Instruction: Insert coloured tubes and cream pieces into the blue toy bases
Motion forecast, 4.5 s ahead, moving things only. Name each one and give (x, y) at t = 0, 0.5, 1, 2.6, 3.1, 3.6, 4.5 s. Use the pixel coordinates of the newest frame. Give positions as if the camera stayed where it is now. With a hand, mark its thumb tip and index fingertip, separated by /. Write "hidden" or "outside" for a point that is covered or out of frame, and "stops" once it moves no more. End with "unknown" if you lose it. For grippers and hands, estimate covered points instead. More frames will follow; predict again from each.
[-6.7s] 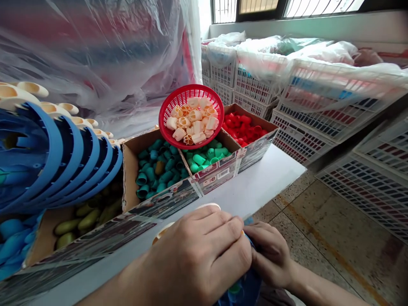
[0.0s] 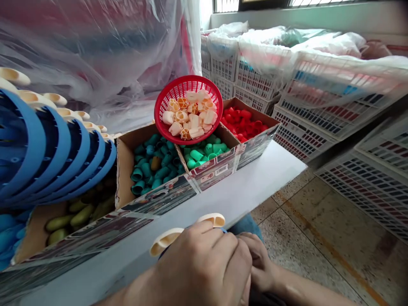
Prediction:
blue round toy base: (191, 251) outside outside hidden (218, 238) (227, 239) (220, 254)
cream plastic piece: hidden (222, 265) (209, 274) hidden (247, 215) (257, 214) (251, 223)
cream plastic piece: hidden hidden hidden hidden hidden (179, 243) (166, 260)
left hand: (244, 268)/(241, 279) (222, 265)/(227, 251) (217, 284)/(209, 280) (208, 116)/(211, 112) unknown
right hand: (236, 258)/(232, 267) (219, 287)/(232, 281) (216, 300)/(230, 291) unknown

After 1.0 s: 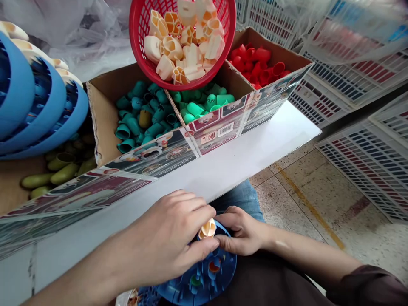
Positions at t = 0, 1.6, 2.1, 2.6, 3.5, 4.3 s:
blue round toy base: (201, 272) hidden (217, 198) (227, 199) (219, 212) (217, 211)
cream plastic piece: (207, 229) hidden (249, 178) (262, 176) (256, 184) (250, 191)
cream plastic piece: hidden hidden hidden (174, 203) (159, 218) (168, 205)
left hand: (215, 237)/(207, 233) (209, 42)/(214, 38) unknown

